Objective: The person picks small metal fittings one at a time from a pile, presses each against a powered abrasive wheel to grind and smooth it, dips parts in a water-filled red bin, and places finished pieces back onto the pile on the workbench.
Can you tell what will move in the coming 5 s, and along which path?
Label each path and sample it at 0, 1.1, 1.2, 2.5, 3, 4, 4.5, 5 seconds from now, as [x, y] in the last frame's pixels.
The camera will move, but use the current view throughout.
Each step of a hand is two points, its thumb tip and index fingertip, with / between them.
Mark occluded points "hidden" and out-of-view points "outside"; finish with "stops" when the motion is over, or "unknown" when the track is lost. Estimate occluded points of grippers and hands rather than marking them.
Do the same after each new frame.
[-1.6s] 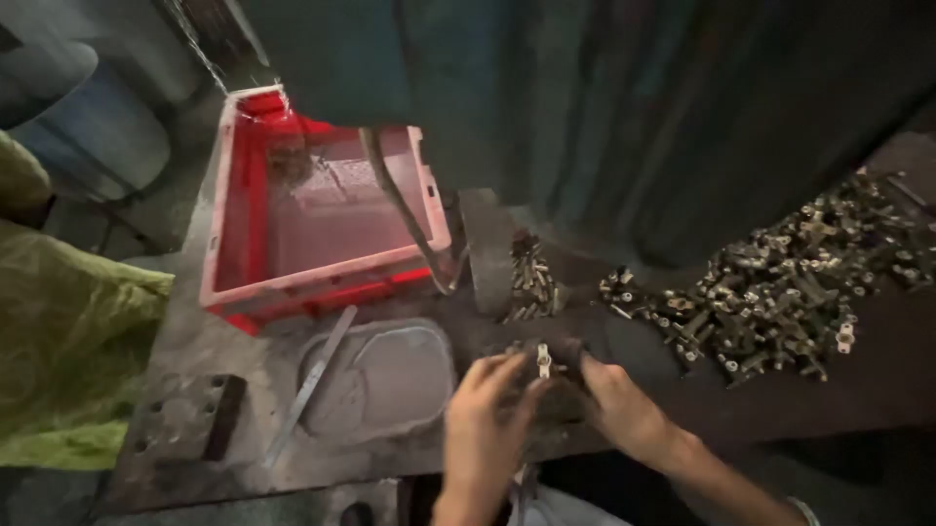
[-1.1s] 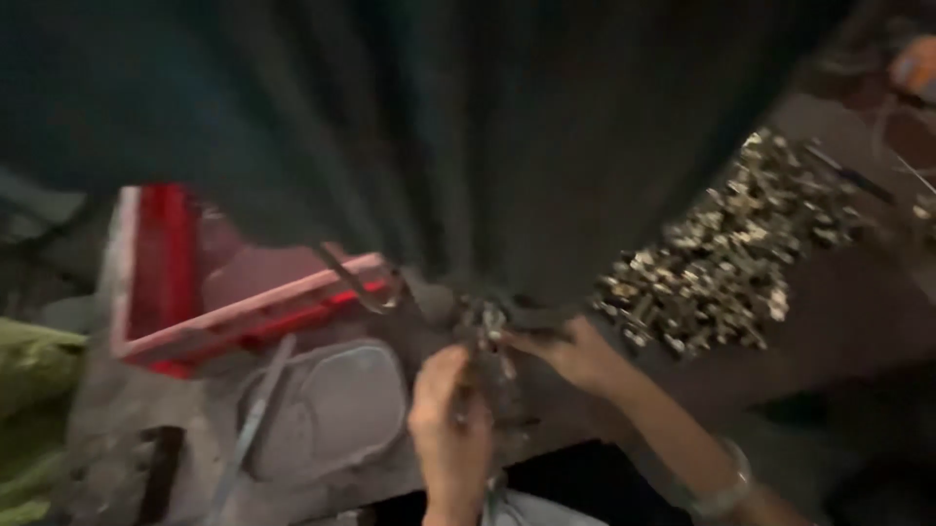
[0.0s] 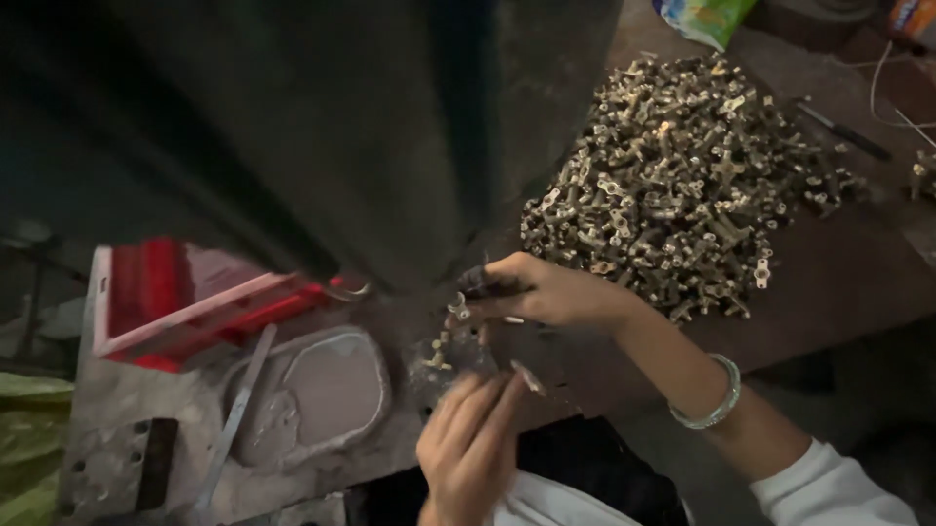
dark handheld holder tool: [493, 285] [496, 282] [487, 291] [493, 288] [500, 289] [513, 363] [476, 357] [479, 348]
small brass fitting: [459, 307] [470, 280] [463, 290] [466, 285] [471, 287] [485, 362] [316, 304] hidden
small brass fitting: [526, 377] [343, 385] [348, 386] [411, 376] [440, 337] [406, 380] [266, 378] [433, 356]
left hand: [511, 401]/[507, 362] [342, 393]/[348, 380] [349, 394]/[353, 379] [425, 376]/[414, 364] [440, 359]/[437, 352] [416, 383]/[418, 342] [303, 374]/[299, 353] [446, 363]/[431, 343]
right hand: [473, 318]/[456, 316] [472, 303]/[462, 299] [465, 305]/[451, 297] [476, 299]/[464, 287] [478, 308]/[467, 309] [496, 361]/[486, 336] [519, 390]/[499, 372] [499, 381]/[477, 363]

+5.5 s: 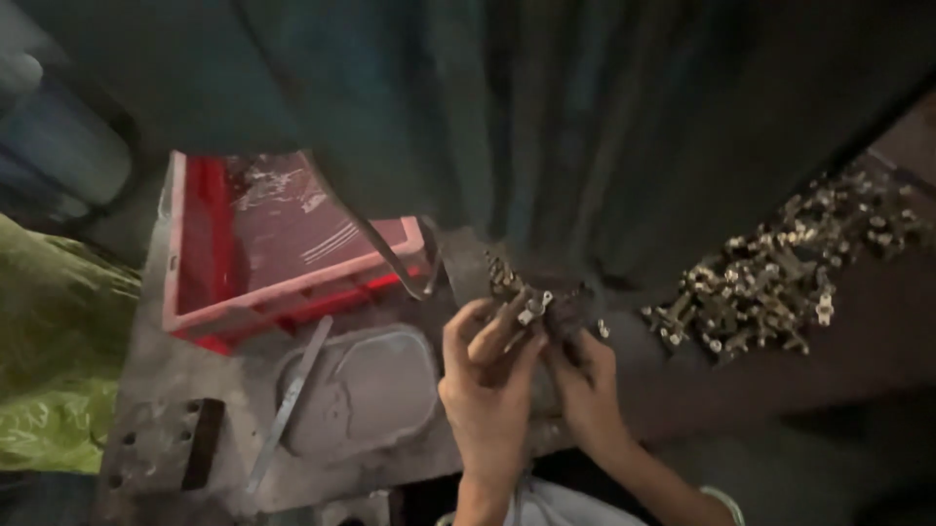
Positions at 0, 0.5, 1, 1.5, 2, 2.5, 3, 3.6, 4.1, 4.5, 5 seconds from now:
dark handheld holder tool: [565, 319] [551, 352] [526, 311] [507, 321] [500, 301] [515, 291] stops
small brass fitting: hidden hidden [593, 397] [529, 395] [474, 393] [425, 391] [498, 409] [477, 400] [488, 384] [500, 404] [515, 390]
left hand: [527, 340]/[488, 307] [606, 368]/[582, 347] [579, 410]/[575, 381] [541, 388]/[545, 354] [540, 452]/[543, 425] [422, 390]/[419, 379] [491, 430]/[485, 419] [482, 401]/[471, 383] [489, 397]/[482, 372] [491, 410]/[477, 384] [515, 383]/[486, 333]
right hand: [550, 347]/[544, 322] [540, 331]/[563, 335] [512, 341]/[500, 337] [511, 345]/[537, 347] [494, 297]/[513, 318] [496, 302]/[495, 310] [486, 302]/[484, 309] [504, 282]/[518, 320] [504, 294]/[523, 330] [495, 306]/[519, 343] [501, 311]/[495, 305]

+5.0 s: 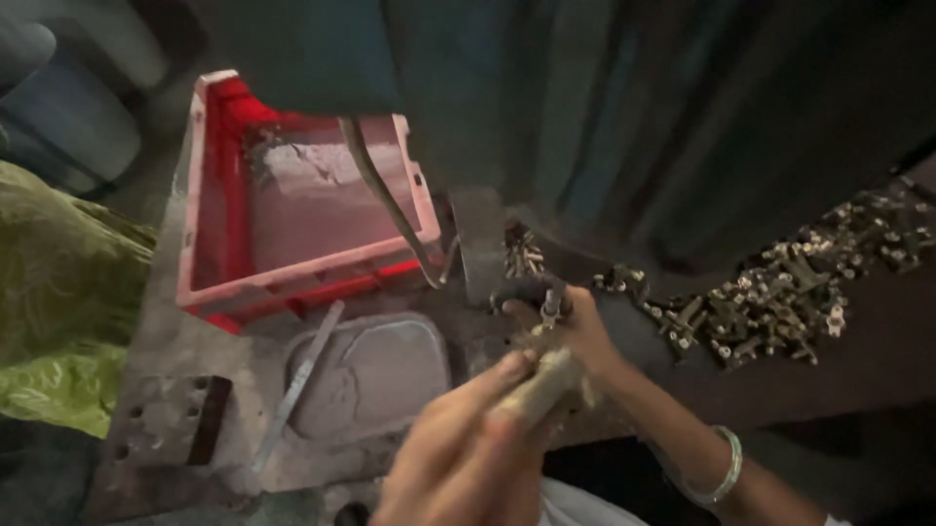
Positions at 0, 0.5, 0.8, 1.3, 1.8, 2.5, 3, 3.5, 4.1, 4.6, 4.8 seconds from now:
red plastic crate: [307, 205] [307, 205] [307, 205] [307, 205] [307, 205] [246, 220] [228, 209] [294, 266] stops
dark handheld holder tool: [524, 295] [554, 397] [533, 363] [535, 355] [530, 296] [518, 318] [530, 300] [525, 306] [550, 305] [523, 329] [528, 332]
small brass fitting: [553, 305] [429, 274] [345, 253] hidden hidden hidden hidden hidden hidden hidden hidden
small brass fitting: [535, 387] [521, 414] [340, 352] [546, 354] [549, 313] [548, 328] [552, 311] [548, 316] [546, 311] [559, 316] [566, 316]
small brass fitting: hidden hidden hidden hidden hidden hidden hidden hidden [682, 300] [607, 448] [599, 410]
left hand: [534, 380]/[508, 328] [544, 415]/[533, 396] [386, 356]/[391, 346] [559, 367]/[541, 347] [412, 371]/[373, 331] [220, 318]/[232, 290] [210, 339]/[223, 300] [556, 467]/[548, 447] [683, 313]/[671, 297] [592, 438]/[598, 438] [591, 430]/[600, 399]
right hand: [513, 309]/[507, 303] [577, 420]/[568, 384] [569, 407]/[547, 390] [526, 371]/[522, 350] [515, 295]/[525, 315] [510, 314]/[533, 348] [516, 299]/[538, 337] [508, 301]/[515, 311] [519, 312]/[534, 321] [525, 344]/[552, 356] [533, 346]/[544, 354]

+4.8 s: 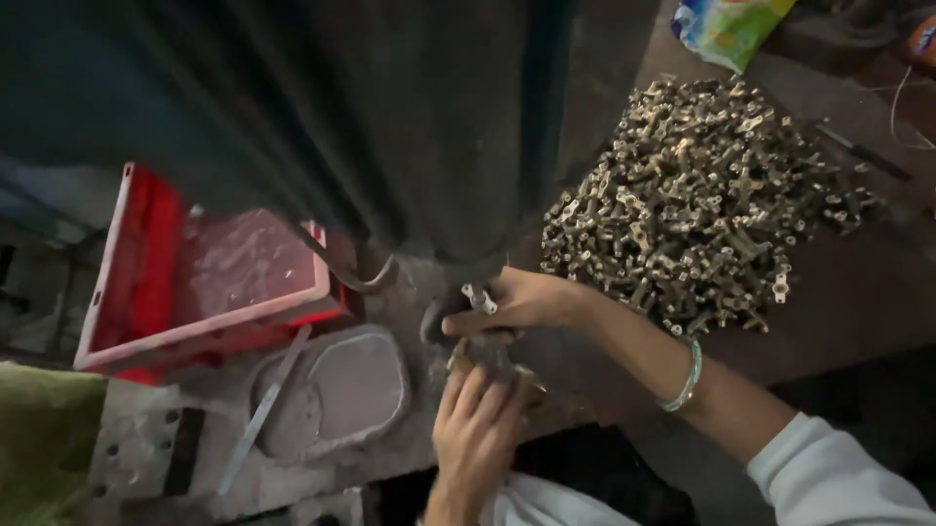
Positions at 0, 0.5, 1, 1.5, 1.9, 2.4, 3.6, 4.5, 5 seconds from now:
dark handheld holder tool: [446, 317] [443, 313] [449, 285] [460, 281] [454, 274] [457, 279] [460, 297] hidden hidden
small brass fitting: [480, 298] [477, 292] [482, 290] [488, 286] [481, 279] [485, 280] [477, 288] hidden hidden
small brass fitting: [528, 384] [511, 330] [453, 358] [388, 388] [447, 386] [464, 397] hidden hidden hidden
left hand: [522, 403]/[527, 374] [531, 348]/[531, 330] [496, 433]/[500, 425] [385, 390]/[384, 378] [443, 404]/[444, 396] [479, 396]/[467, 393] [450, 346]/[443, 305] [375, 412]/[341, 358] unknown
right hand: [448, 329]/[465, 336] [445, 325]/[469, 329] [441, 284]/[461, 308] [448, 279]/[460, 296] [443, 277]/[447, 291] [444, 281]/[453, 298] [462, 322]/[455, 313] unknown

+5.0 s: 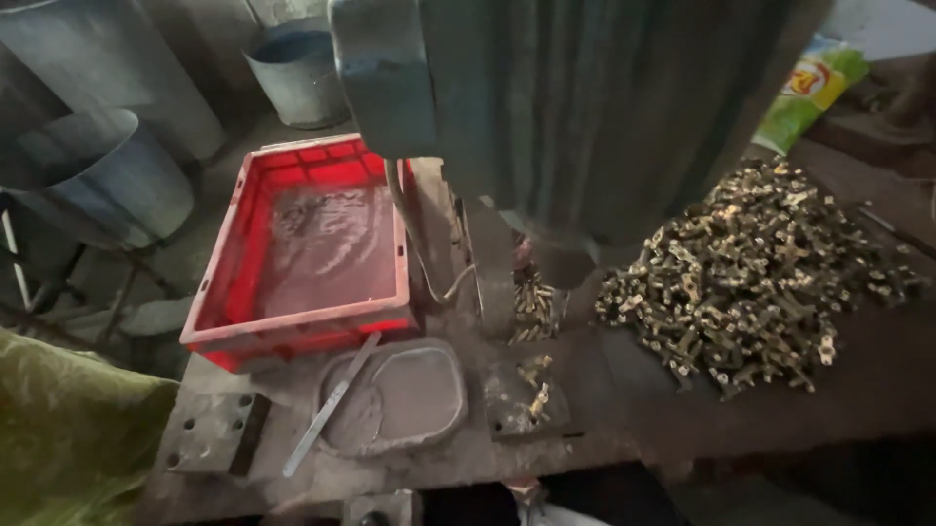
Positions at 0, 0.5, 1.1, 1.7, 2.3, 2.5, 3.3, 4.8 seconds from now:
dark handheld holder tool: hidden [544, 402] [588, 349] [583, 338] [587, 330] [582, 333] [585, 319] [588, 324]
small brass fitting: hidden hidden hidden hidden [659, 349] [616, 441] hidden [517, 410]

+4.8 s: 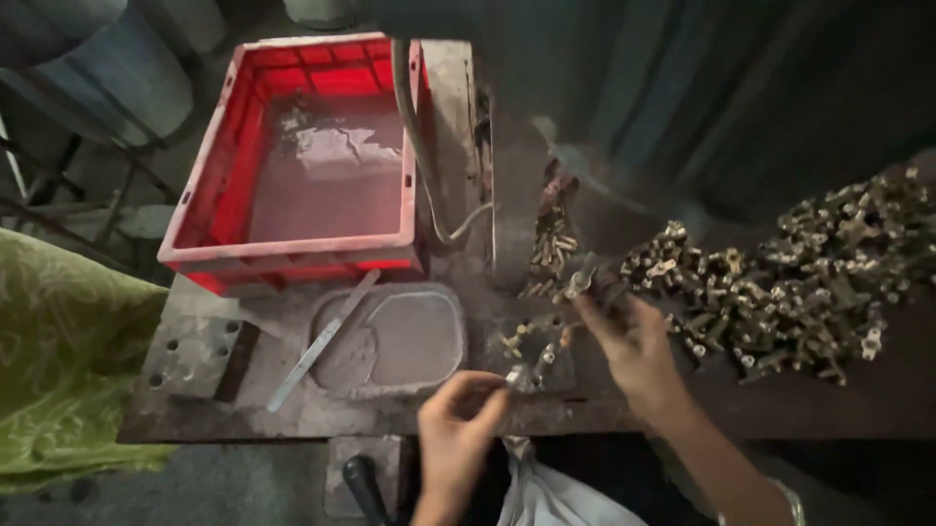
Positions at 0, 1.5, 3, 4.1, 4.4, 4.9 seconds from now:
dark handheld holder tool: [608, 295] [603, 308] [593, 309] [614, 292] [599, 294] [605, 284]
small brass fitting: [515, 377] [521, 386] [565, 291] [576, 291] [563, 291] [571, 283]
small brass fitting: hidden hidden hidden [590, 405] [589, 371] [607, 355]
left hand: [507, 397]/[502, 385] [516, 392]/[500, 361] [565, 313]/[554, 276] [599, 411]/[598, 397] [555, 406]/[574, 369] [613, 379]/[610, 355]
right hand: [584, 303]/[576, 292] [583, 301]/[567, 297] [574, 329]/[562, 305] [594, 304]/[572, 299] [587, 303]/[578, 296] [579, 307]/[563, 294]

